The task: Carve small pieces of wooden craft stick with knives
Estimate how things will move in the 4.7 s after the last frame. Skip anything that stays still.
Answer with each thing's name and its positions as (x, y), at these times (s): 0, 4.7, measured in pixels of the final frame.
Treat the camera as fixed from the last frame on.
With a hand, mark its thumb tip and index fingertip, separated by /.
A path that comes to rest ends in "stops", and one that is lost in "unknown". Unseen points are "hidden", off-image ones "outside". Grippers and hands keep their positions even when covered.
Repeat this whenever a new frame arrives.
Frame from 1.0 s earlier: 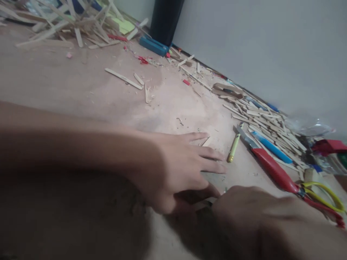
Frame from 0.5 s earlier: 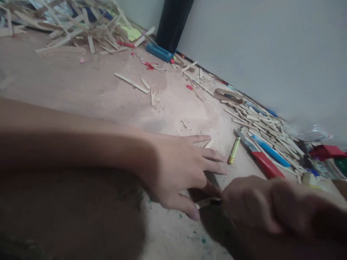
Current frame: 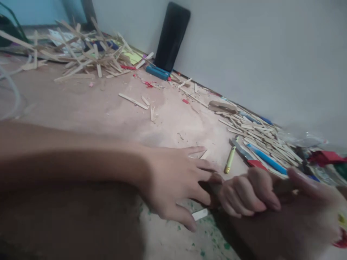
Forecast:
wooden craft stick: (201, 214) (278, 254)

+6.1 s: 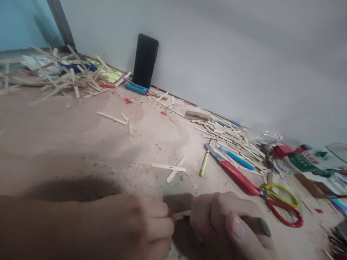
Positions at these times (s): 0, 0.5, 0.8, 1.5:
craft knife with olive-gray handle: (230, 220) (234, 206) (235, 206) (229, 210)
wooden craft stick: (185, 217) (181, 213) (180, 211) (176, 221)
right hand: (232, 217)/(232, 249) (242, 195)/(236, 237) (242, 199)/(237, 241) (208, 187)/(212, 223)

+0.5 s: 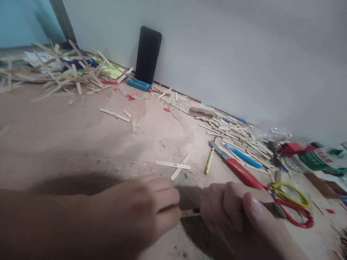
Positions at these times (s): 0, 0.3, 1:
wooden craft stick: (188, 213) (187, 211) (184, 221)
left hand: (168, 218)/(165, 224) (170, 216)/(161, 228) (165, 202)/(158, 218)
right hand: (254, 194)/(245, 237) (254, 199)/(247, 241) (216, 185)/(219, 222)

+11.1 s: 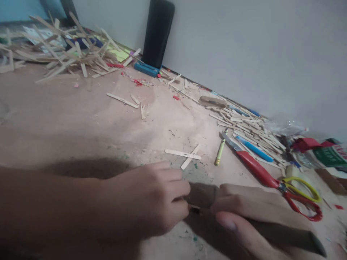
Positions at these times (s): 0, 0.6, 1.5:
left hand: (176, 200)/(167, 214) (176, 205)/(161, 219) (172, 208)/(163, 219)

